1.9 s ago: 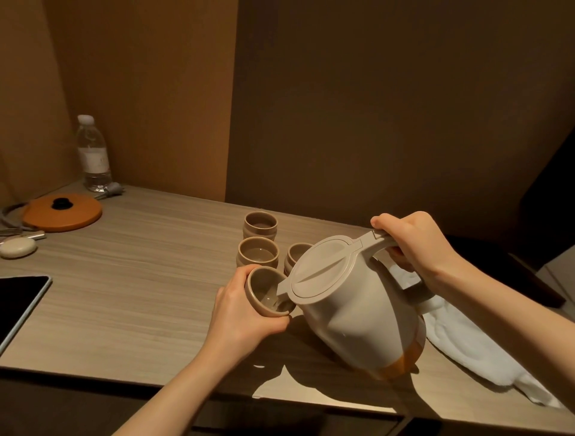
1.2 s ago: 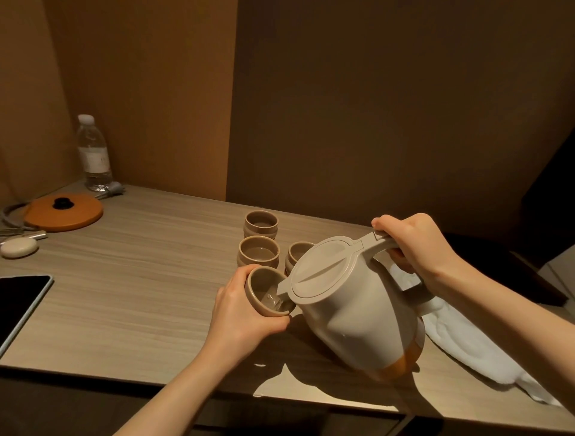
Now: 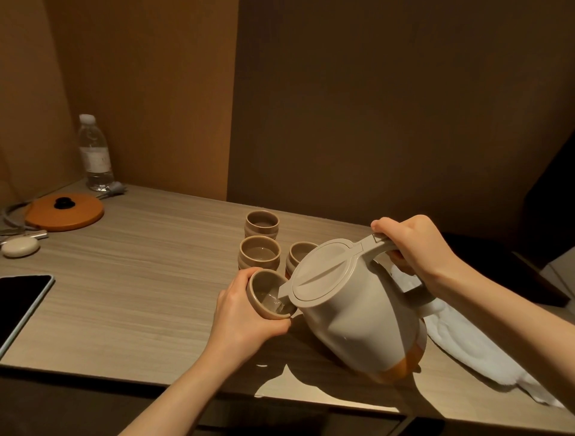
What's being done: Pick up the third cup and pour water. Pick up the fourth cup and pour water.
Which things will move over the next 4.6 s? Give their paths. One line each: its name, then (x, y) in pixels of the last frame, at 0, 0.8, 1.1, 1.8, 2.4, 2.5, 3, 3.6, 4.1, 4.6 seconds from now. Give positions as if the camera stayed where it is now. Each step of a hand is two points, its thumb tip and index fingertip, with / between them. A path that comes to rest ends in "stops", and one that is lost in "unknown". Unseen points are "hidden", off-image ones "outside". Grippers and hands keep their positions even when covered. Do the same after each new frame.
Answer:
white kettle with orange base: (359, 311) (362, 311) (362, 311) (363, 310) (368, 310) (368, 309) (381, 291) (416, 264) (425, 253) (419, 256)
ceramic cup with orange base: (271, 296) (274, 296) (274, 298) (275, 299) (279, 299) (279, 297) (301, 269) (338, 242) (338, 224) (315, 218)
left hand: (294, 325)/(268, 272) (295, 325)/(272, 274) (296, 327)/(272, 275) (298, 327)/(272, 276) (300, 326)/(274, 275) (302, 323)/(275, 273) (322, 288)/(294, 244) (355, 255)/(328, 217) (356, 226)/(328, 199) (327, 218)/(300, 203)
right hand: (373, 223)/(388, 256) (371, 221)/(390, 259) (371, 222)/(389, 257) (372, 224)/(387, 257) (377, 222)/(394, 256) (383, 221)/(401, 253) (437, 215)/(449, 250) (473, 196)/(482, 227) (487, 190)/(488, 217) (477, 201)/(476, 227)

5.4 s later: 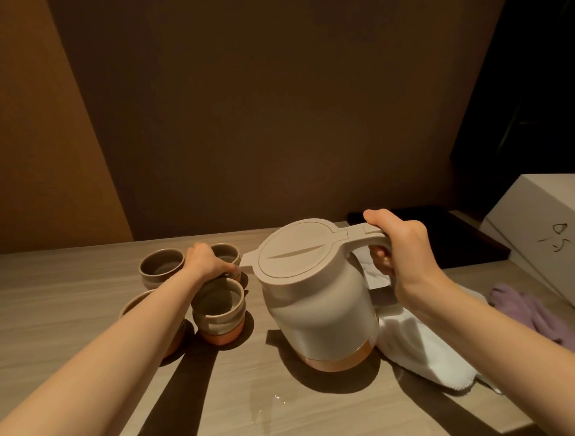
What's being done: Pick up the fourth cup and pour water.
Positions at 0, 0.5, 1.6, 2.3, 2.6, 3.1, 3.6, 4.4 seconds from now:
white kettle with orange base: (319, 296) (312, 316) (295, 324) (284, 360) (271, 384) (258, 394) (256, 397) (233, 398)
ceramic cup with orange base: (163, 269) (163, 269) (169, 249) (137, 251) (93, 344) (115, 423) (116, 411) (89, 411)
left hand: (233, 271)/(214, 263) (202, 254)/(162, 239) (188, 249)/(157, 229) (170, 240)/(145, 205) (140, 348)/(122, 279) (168, 427)/(127, 361) (171, 430)/(130, 360) (145, 431)/(108, 351)
right hand: (364, 210)/(377, 249) (355, 226)/(366, 267) (338, 232)/(346, 277) (342, 242)/(352, 300) (334, 254)/(346, 318) (313, 269)/(324, 327) (300, 272)/(304, 326) (258, 269)/(277, 324)

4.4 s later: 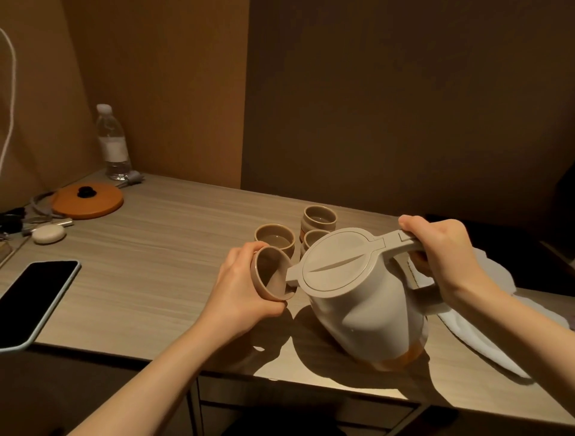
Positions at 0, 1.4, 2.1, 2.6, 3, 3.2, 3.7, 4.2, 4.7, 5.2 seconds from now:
white kettle with orange base: (364, 299) (350, 296) (346, 296) (343, 295) stops
ceramic cup with orange base: (270, 275) (263, 280) (259, 283) (257, 286) stops
left hand: (286, 306)/(271, 248) (280, 311)/(264, 253) (280, 314)/(262, 258) (278, 315)/(259, 260) (278, 316)/(257, 262) stops
right hand: (401, 218)/(414, 256) (366, 206)/(384, 244) (357, 207)/(371, 243) (352, 205)/(364, 240) (349, 205)/(360, 244) (349, 204)/(354, 243) (347, 206)/(355, 243) stops

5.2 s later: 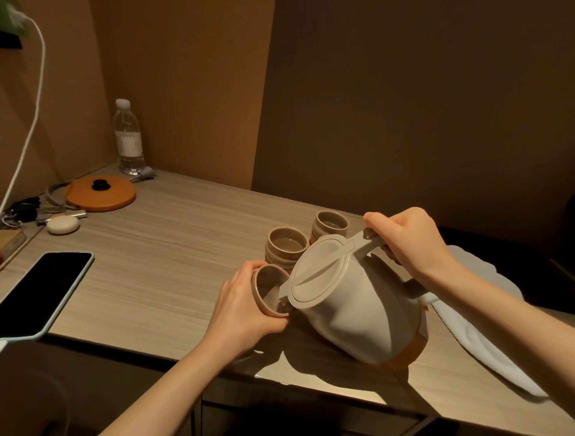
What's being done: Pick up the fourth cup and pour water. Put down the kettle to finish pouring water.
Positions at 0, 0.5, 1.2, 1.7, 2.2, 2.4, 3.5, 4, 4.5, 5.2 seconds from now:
white kettle with orange base: (358, 302) (359, 302) (369, 301) (382, 300) (386, 301) (388, 301) (393, 301) (393, 298) (410, 284) (425, 237)
ceramic cup with orange base: (270, 291) (271, 292) (279, 292) (289, 293) (291, 297) (292, 299) (294, 298) (296, 287) (316, 258) (331, 205)
left hand: (290, 322)/(273, 266) (290, 323)/(273, 267) (300, 324)/(280, 268) (310, 325)/(288, 268) (313, 329)/(291, 273) (316, 331)/(293, 275) (319, 330)/(293, 274) (322, 312)/(290, 258) (337, 279)/(308, 231) (349, 207)/(318, 178)
right hand: (365, 214)/(380, 253) (364, 214)/(378, 255) (371, 211)/(382, 248) (379, 206)/(391, 238) (379, 208)/(400, 244) (378, 210)/(401, 245) (382, 207)/(396, 242) (426, 209)/(442, 248) (481, 201)/(494, 234) (516, 182)/(512, 207)

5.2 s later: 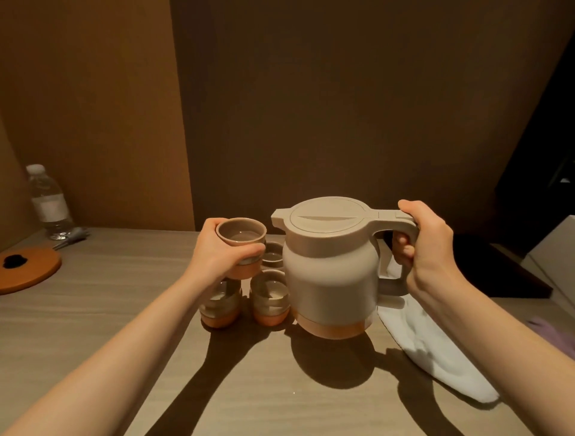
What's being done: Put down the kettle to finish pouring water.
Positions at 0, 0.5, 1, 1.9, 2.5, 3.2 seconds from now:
white kettle with orange base: (331, 268) (336, 267) (333, 273) (354, 279) (346, 272) (332, 276)
ceramic cup with orange base: (242, 247) (234, 243) (228, 258) stops
left hand: (265, 244)/(233, 218) (250, 241)/(221, 224) (240, 263)/(218, 243) (298, 225)/(303, 227) (360, 262)/(327, 234) (355, 261)/(306, 241)
right hand: (401, 199)/(398, 226) (390, 207)/(388, 233) (385, 214)/(383, 241) (423, 220)/(421, 248) (408, 227)/(401, 249) (384, 238)/(373, 250)

